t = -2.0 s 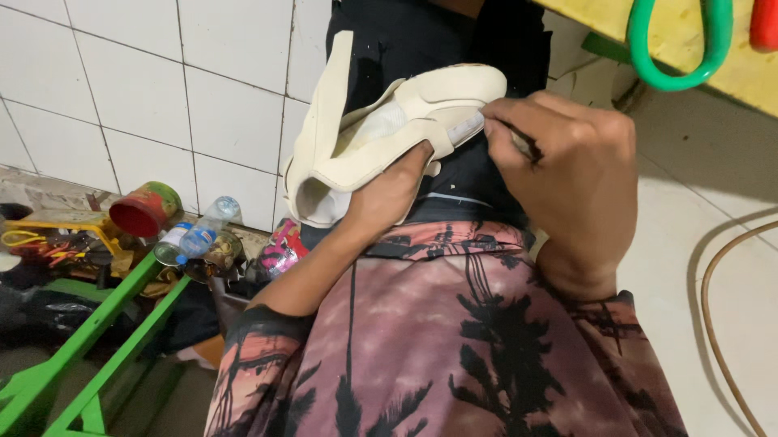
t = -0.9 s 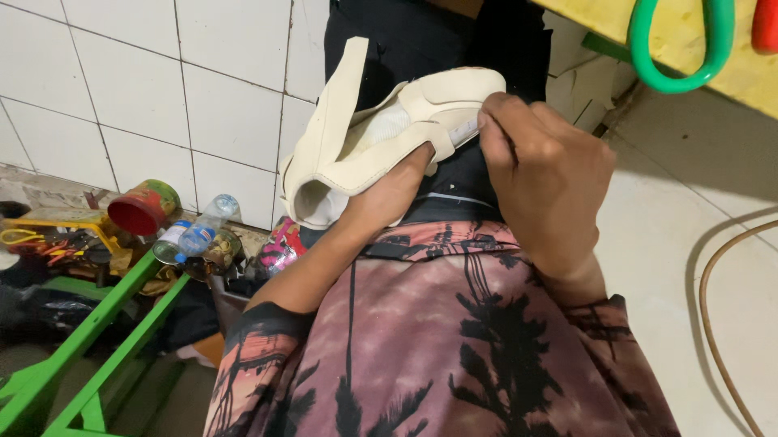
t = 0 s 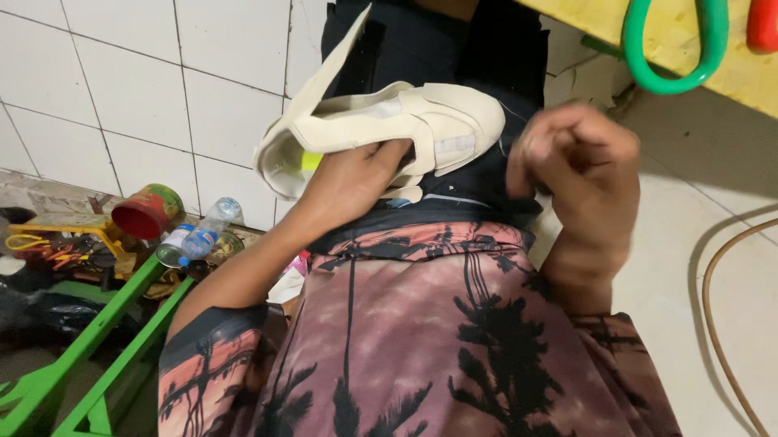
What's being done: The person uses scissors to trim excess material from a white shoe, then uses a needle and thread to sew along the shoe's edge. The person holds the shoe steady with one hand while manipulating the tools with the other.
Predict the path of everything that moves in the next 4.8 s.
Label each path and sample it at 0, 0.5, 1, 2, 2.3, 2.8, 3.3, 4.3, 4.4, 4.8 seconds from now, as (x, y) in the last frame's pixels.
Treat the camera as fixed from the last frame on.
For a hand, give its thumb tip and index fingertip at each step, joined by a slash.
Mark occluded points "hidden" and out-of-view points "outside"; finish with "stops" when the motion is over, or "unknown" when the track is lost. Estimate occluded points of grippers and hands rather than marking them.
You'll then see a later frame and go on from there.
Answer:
dark-handled sewing awl: (558, 122) (566, 132) hidden hidden (530, 185) (529, 199) (529, 196) (528, 191) (523, 183) (506, 157)
thin white thread: (513, 115) (513, 127) (524, 115) (520, 125) (503, 139) (492, 151) (526, 104) (505, 141) (499, 146) (526, 118)
left hand: (402, 145)/(403, 167) (410, 141)/(411, 167) (415, 148)/(395, 163) (409, 140)/(420, 156) (409, 138)/(421, 152) (420, 165)/(423, 147) (418, 139)/(429, 149) (410, 137)/(426, 143) (416, 140)/(426, 142) (417, 136)/(424, 120)
right hand: (525, 146)/(532, 153) (544, 135)/(545, 141) (487, 214)/(489, 177) (539, 147)/(546, 141) (486, 167)/(512, 181) (486, 186)/(494, 214) (530, 144)/(560, 88) (504, 179)/(498, 171) (515, 166)/(515, 135) (491, 140)/(492, 133)

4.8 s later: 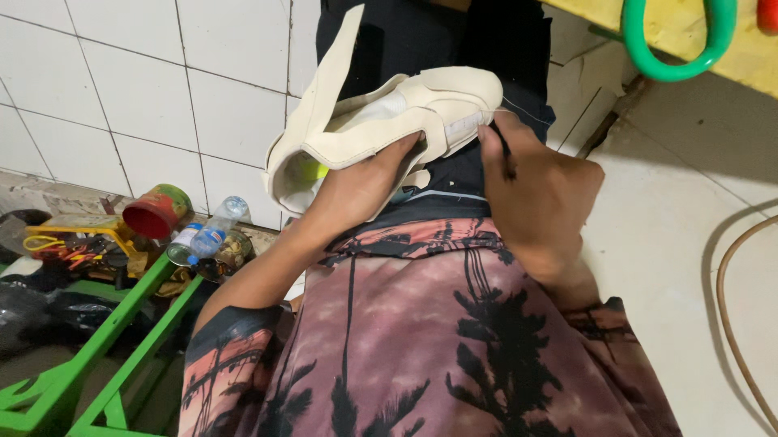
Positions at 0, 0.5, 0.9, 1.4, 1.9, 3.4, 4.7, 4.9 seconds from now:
white strap shoe: (383, 127) (386, 124) (387, 123) (384, 119) (384, 119) (412, 130) (456, 110) (457, 106)
dark-handled sewing awl: (504, 152) (509, 142) (625, 114) (555, 149) (541, 126) (539, 139) hidden hidden
thin white thread: (525, 112) (515, 103) (531, 115) (528, 102) hidden hidden (504, 154) (335, 60)
left hand: (413, 132)/(421, 115) (419, 157)/(399, 187) (352, 161)/(341, 205) (403, 135)/(413, 135) (424, 138)/(396, 147) (423, 165)/(427, 149) (490, 160)/(494, 140) (481, 155)/(481, 156)
right hand: (488, 135)/(490, 127) (500, 130)/(494, 131) (620, 112)/(627, 114) (527, 155)/(533, 93) (500, 101)/(499, 109) (488, 128)/(541, 70) (519, 199)/(492, 178) (643, 198)/(638, 142)

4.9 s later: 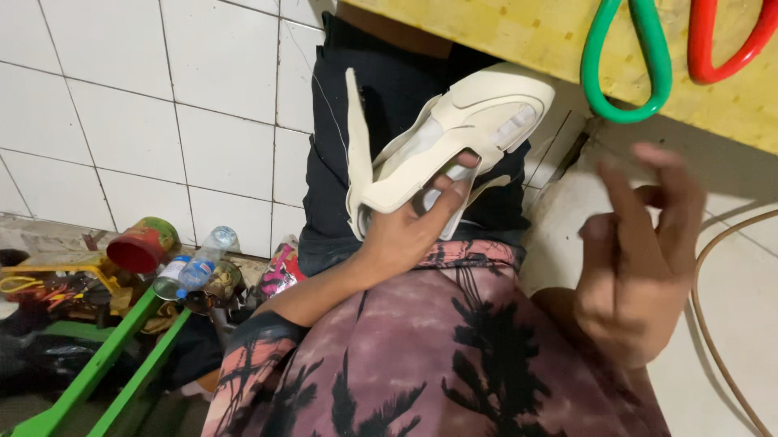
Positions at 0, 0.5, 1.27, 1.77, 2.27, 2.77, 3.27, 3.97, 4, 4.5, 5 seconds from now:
dark-handled sewing awl: hidden (544, 152) (548, 160) (560, 166) (554, 163) (548, 160) (539, 189) (548, 162) (548, 162) (554, 170) (554, 172)
left hand: (465, 186)/(464, 187) (458, 191)/(466, 181) (459, 192)/(464, 187) (457, 191)/(465, 175) (448, 188)/(446, 192) (452, 190)/(456, 151) (451, 187)/(449, 181) (454, 189)/(458, 161) (454, 189)/(458, 161) (455, 190)/(460, 168) (456, 190)/(461, 168)
right hand: (608, 220)/(599, 172) (530, 142)/(538, 135) (540, 146)/(538, 133) (543, 146)/(548, 136) outside (523, 118)/(535, 110) (506, 169)/(507, 183) (537, 148)/(540, 140) (536, 148)/(540, 140) (541, 152)/(539, 146) (542, 154)/(542, 146)

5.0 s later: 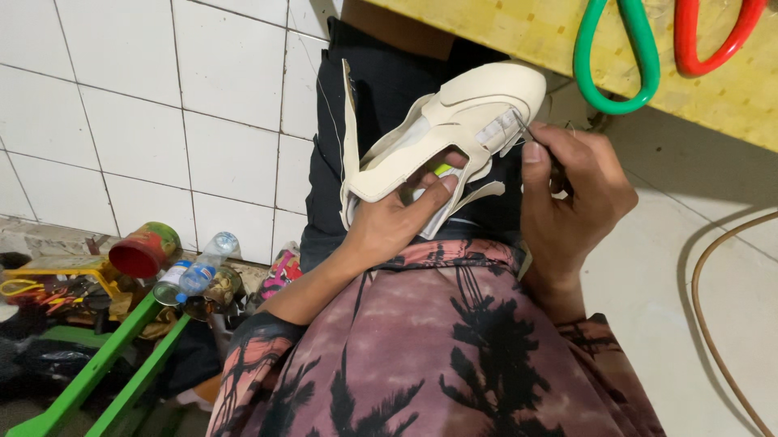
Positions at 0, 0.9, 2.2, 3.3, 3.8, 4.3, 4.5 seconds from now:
white strap shoe: (435, 141) (432, 138) (423, 189) (423, 189) (429, 183) (478, 198) (501, 207)
dark-handled sewing awl: (550, 164) hidden (582, 304) (502, 264) (517, 169) (566, 229) (586, 245)
thin white thread: (329, 114) (631, 129) (485, 274) (453, 257) (333, 193) (330, 172) (329, 164)
left hand: (456, 183)/(461, 162) (450, 184)/(458, 156) (163, 210)/(181, 205) (445, 273)/(449, 285) (445, 253)/(429, 226) (480, 277)/(463, 235) (568, 250)/(539, 195)
right hand: (538, 146)/(537, 139) (726, 221)/(753, 243) (532, 309)/(530, 306) (462, 260)/(460, 262) (491, 146)/(504, 121) (536, 205)/(546, 200) (548, 217)/(557, 218)

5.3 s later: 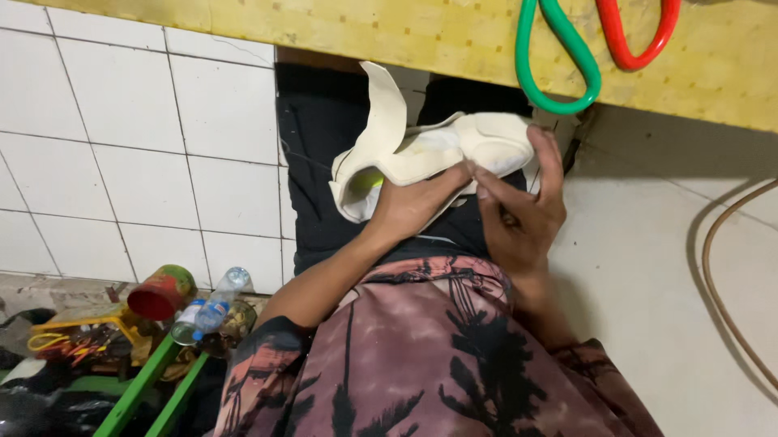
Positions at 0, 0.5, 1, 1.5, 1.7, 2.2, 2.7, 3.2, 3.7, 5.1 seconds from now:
white strap shoe: (425, 158) (409, 157) (403, 148) (400, 149) stops
dark-handled sewing awl: (506, 215) (491, 187) (489, 162) (480, 181) (476, 187) (467, 186) (474, 184) (478, 187) (472, 185) (472, 182)
left hand: (480, 173)/(467, 140) (452, 174)/(429, 139) (437, 159)/(436, 148) (437, 164)/(429, 149) (440, 167)/(423, 145) (438, 162)/(428, 150) (432, 148)/(430, 152) (431, 153)/(431, 154) (432, 155)/(433, 157) (433, 155)/(440, 157)
right hand: (485, 185)/(476, 177) (475, 172)/(466, 159) (469, 146)/(456, 139) (467, 157)/(456, 137) (459, 164)/(445, 144) (450, 173)/(441, 147) (448, 175)/(450, 143) (461, 169)/(448, 153) (457, 158)/(443, 156) (454, 156)/(443, 152)

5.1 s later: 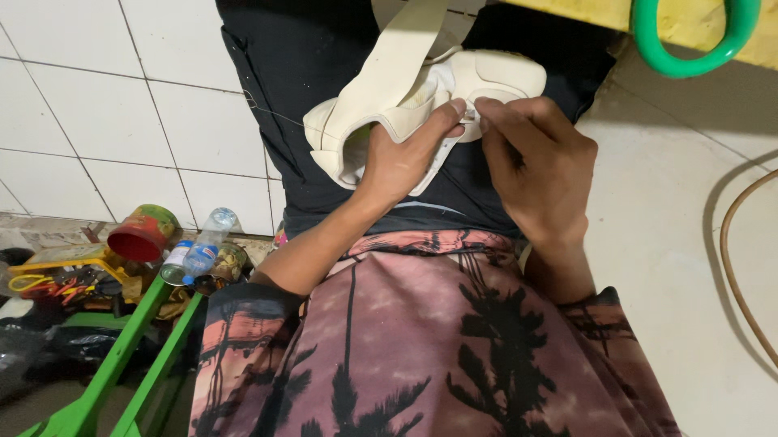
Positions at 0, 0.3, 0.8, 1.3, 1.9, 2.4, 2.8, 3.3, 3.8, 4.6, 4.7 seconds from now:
left hand: (462, 111)/(468, 112) (463, 104)/(464, 106) (467, 99)/(466, 106) (462, 105)/(458, 106) (457, 107)/(453, 109) (460, 101)/(455, 103) (461, 106)/(457, 109) (461, 111)/(460, 114) (466, 105)/(467, 111) (464, 112)/(462, 120) (464, 111)/(462, 121)

